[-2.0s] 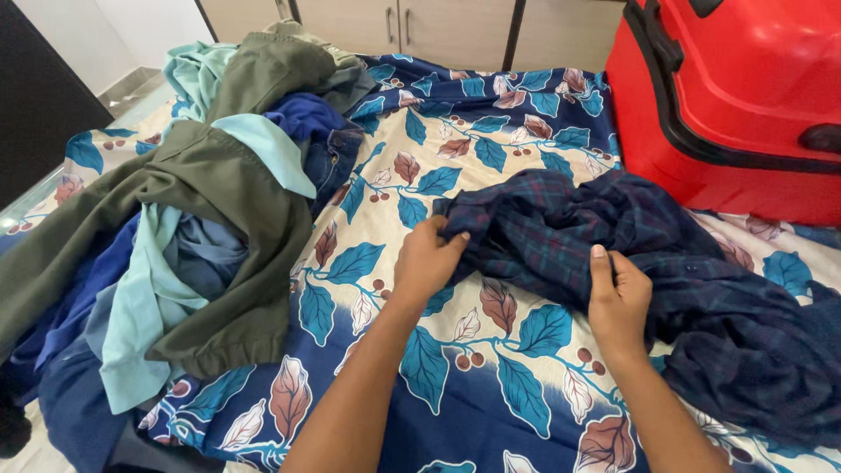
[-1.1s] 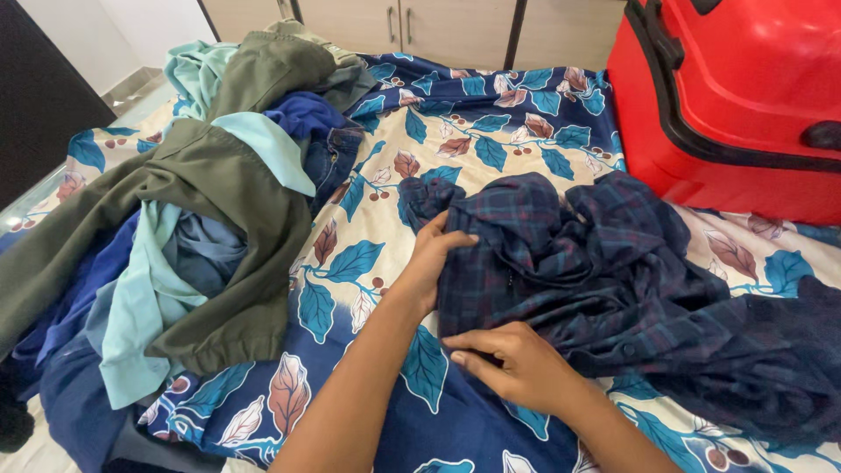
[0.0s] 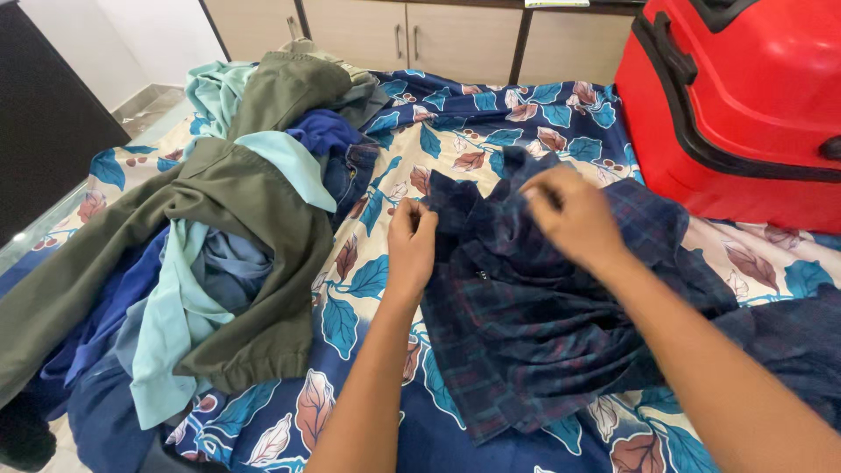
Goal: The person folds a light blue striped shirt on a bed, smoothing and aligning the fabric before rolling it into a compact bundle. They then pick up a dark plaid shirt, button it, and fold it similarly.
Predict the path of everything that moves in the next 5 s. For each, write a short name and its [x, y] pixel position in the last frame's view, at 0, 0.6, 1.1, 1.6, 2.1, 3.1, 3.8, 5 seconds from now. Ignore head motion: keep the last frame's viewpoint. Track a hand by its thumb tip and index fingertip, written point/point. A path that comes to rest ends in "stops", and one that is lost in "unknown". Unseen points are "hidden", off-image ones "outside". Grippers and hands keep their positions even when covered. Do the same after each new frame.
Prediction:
dark navy plaid shirt: [585, 302] [580, 302] [601, 292] [618, 299] [618, 298] [637, 297] [655, 327] [658, 348]
left hand: [435, 211]/[427, 217] [457, 221]/[452, 204] [411, 202]/[415, 193] [405, 222]/[410, 230] [494, 267]/[503, 240] [480, 249]/[472, 218] [521, 385]/[531, 378] [556, 361]/[552, 333]
right hand: [533, 206]/[534, 192] [547, 184]/[539, 183] [596, 187]/[589, 173] [742, 248]/[704, 218] [696, 278]/[685, 247] outside [663, 446]/[661, 403] [797, 371]/outside

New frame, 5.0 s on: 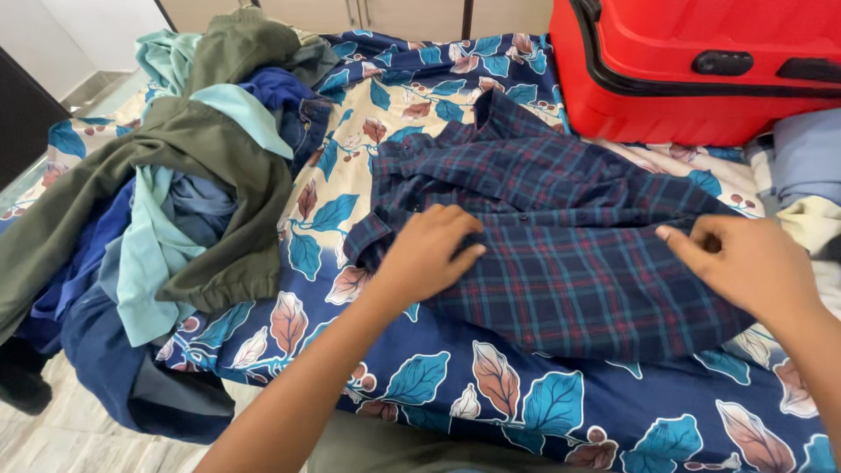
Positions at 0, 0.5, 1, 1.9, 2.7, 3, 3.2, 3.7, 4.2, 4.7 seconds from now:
dark navy plaid shirt: [559, 236] [568, 222] [560, 212] [550, 214] [563, 200] [564, 197] [558, 213] [547, 200] [551, 224] [535, 201]
left hand: [475, 252]/[471, 231] [507, 183]/[492, 175] [469, 184]/[460, 173] [467, 191]/[463, 172] [437, 212]/[431, 188] [290, 192]/[291, 174] [221, 290]/[240, 277] [359, 228]/[362, 220] [398, 202]/[400, 191] [361, 147]/[359, 150]
right hand: [665, 243]/[701, 259] [652, 310]/[664, 301] [557, 304]/[564, 262] [507, 258]/[500, 244] [513, 234]/[537, 241] [525, 239]/[539, 236] [506, 278]/[511, 253] [493, 258]/[494, 262] [459, 230]/[464, 219] [458, 221]/[456, 212]

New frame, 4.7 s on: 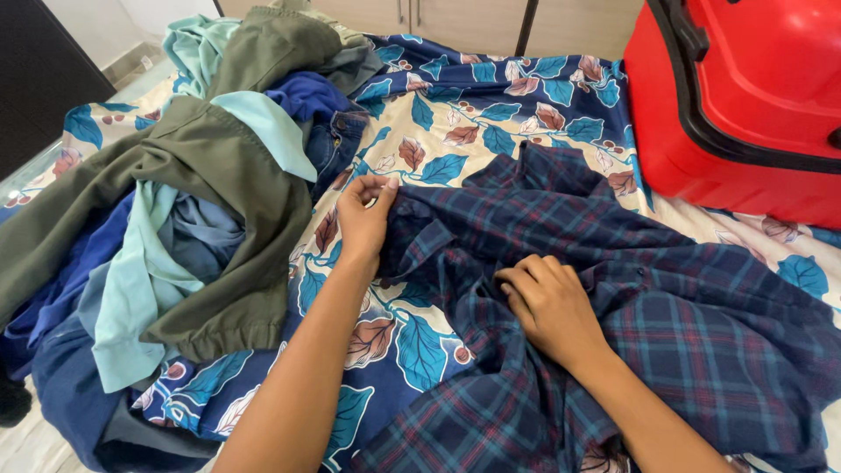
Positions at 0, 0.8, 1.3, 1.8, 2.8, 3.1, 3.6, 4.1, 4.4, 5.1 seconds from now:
dark navy plaid shirt: [605, 282] [586, 307] [581, 273] [545, 224] [557, 266] [532, 279] [538, 263] [524, 255] [528, 256] [538, 245]
left hand: [398, 182]/[394, 184] [458, 322]/[484, 312] [449, 297]/[467, 263] [376, 187]/[369, 185] [443, 277]/[433, 241] [442, 273]/[430, 250] [414, 266]/[426, 246] [404, 235]/[397, 216] [400, 237]/[391, 202] [421, 236]/[420, 207]
right hand: [506, 292]/[504, 280] [514, 184]/[542, 139] [568, 100]/[557, 88] [507, 37]/[496, 14] [466, 252]/[472, 227] [520, 275]/[555, 246] [770, 307]/[779, 284] [618, 245]/[663, 247] [688, 249]/[706, 240] [464, 239]/[472, 214]

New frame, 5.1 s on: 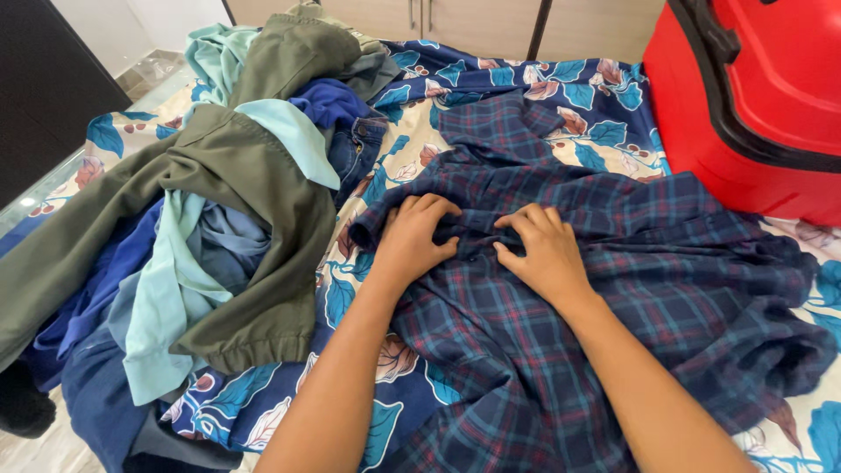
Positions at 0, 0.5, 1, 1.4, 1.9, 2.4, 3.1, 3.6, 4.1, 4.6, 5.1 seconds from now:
dark navy plaid shirt: [578, 256] [580, 267] [568, 267] [578, 267] [556, 270] [555, 268] [569, 271] [558, 268] [565, 260] stops
left hand: [453, 245]/[453, 216] [460, 236]/[466, 221] [453, 224]/[466, 218] [413, 224]/[430, 215] [398, 263]/[380, 239] [400, 255]/[389, 234] [454, 242]/[454, 237] [451, 246]/[446, 238] [460, 236]/[457, 231] [460, 237]/[460, 235] [461, 247]/[465, 237]
right hand: [499, 248]/[508, 223] [502, 253]/[491, 247] [599, 232]/[617, 225] [795, 269]/[807, 266] [606, 251]/[591, 236] [466, 273]/[465, 261] [466, 269]/[469, 260] [464, 267]/[464, 257] [467, 256]/[467, 247] [468, 252]/[469, 243] [469, 247]/[467, 223]

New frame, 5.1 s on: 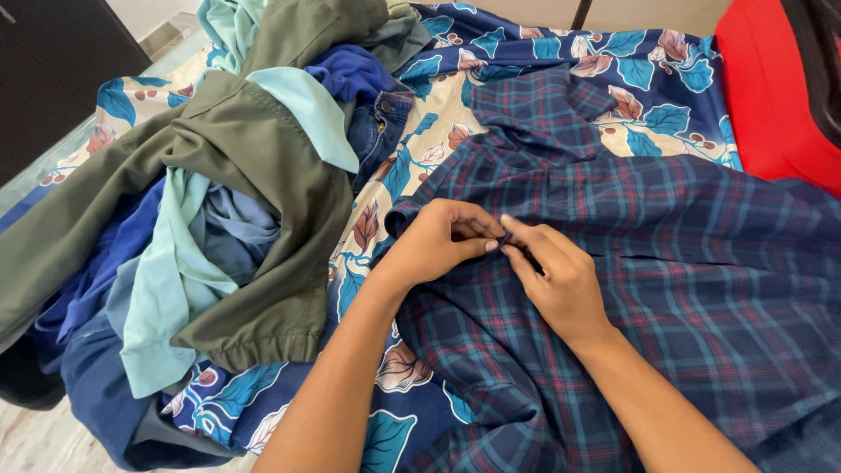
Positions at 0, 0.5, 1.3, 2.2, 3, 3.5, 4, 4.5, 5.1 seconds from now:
dark navy plaid shirt: [620, 269] [621, 271] [623, 275] [603, 268] [629, 273] stops
left hand: [494, 247]/[499, 235] [493, 251]/[496, 237] [500, 256]/[494, 237] [469, 279]/[461, 255] [552, 241]/[555, 223] [555, 251]/[561, 237] [559, 263]/[565, 237] [563, 258]/[568, 236] [565, 267]/[572, 242]
right hand: [505, 250]/[504, 222] [508, 253]/[510, 242] [512, 247]/[515, 238] [559, 294]/[565, 238] [574, 291]/[576, 279] [572, 284]/[570, 272] [574, 285]/[578, 276] [580, 281]/[579, 271] [578, 281]/[576, 256]

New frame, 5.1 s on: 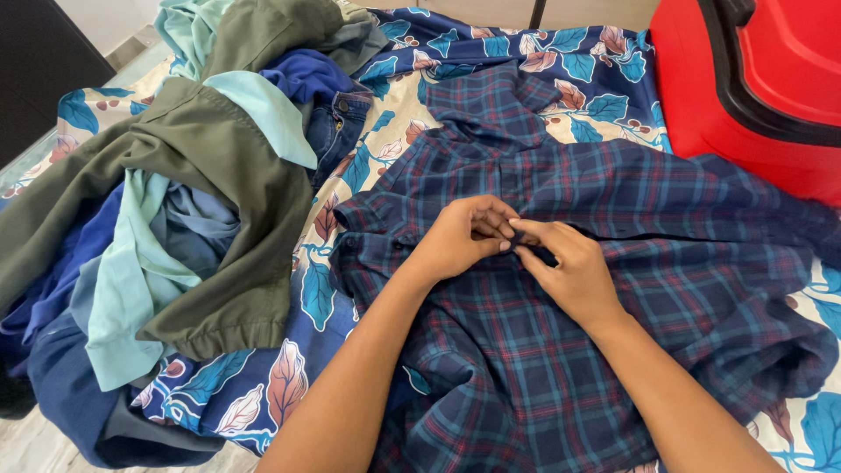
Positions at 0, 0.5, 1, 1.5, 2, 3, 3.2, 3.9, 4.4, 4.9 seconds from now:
dark navy plaid shirt: [559, 247] [558, 248] [559, 248] [561, 249] [560, 248] [560, 250] [561, 250] [558, 257] [550, 270] [553, 275]
left hand: [509, 242]/[514, 219] [510, 246]/[514, 217] [511, 246]/[516, 216] [510, 237]/[513, 228] [515, 237]/[515, 230] [517, 235]/[513, 228] [522, 250]/[505, 233] [485, 273]/[492, 234] [379, 259]/[340, 219] [384, 242]/[364, 232]
right hand: [517, 252]/[514, 230] [520, 249]/[521, 242] [523, 246]/[521, 231] [529, 243]/[528, 235] [534, 241]/[533, 236] [533, 240]/[532, 234] [533, 238]/[532, 231] [515, 265]/[516, 230] [555, 276]/[573, 218] [580, 282]/[581, 267]

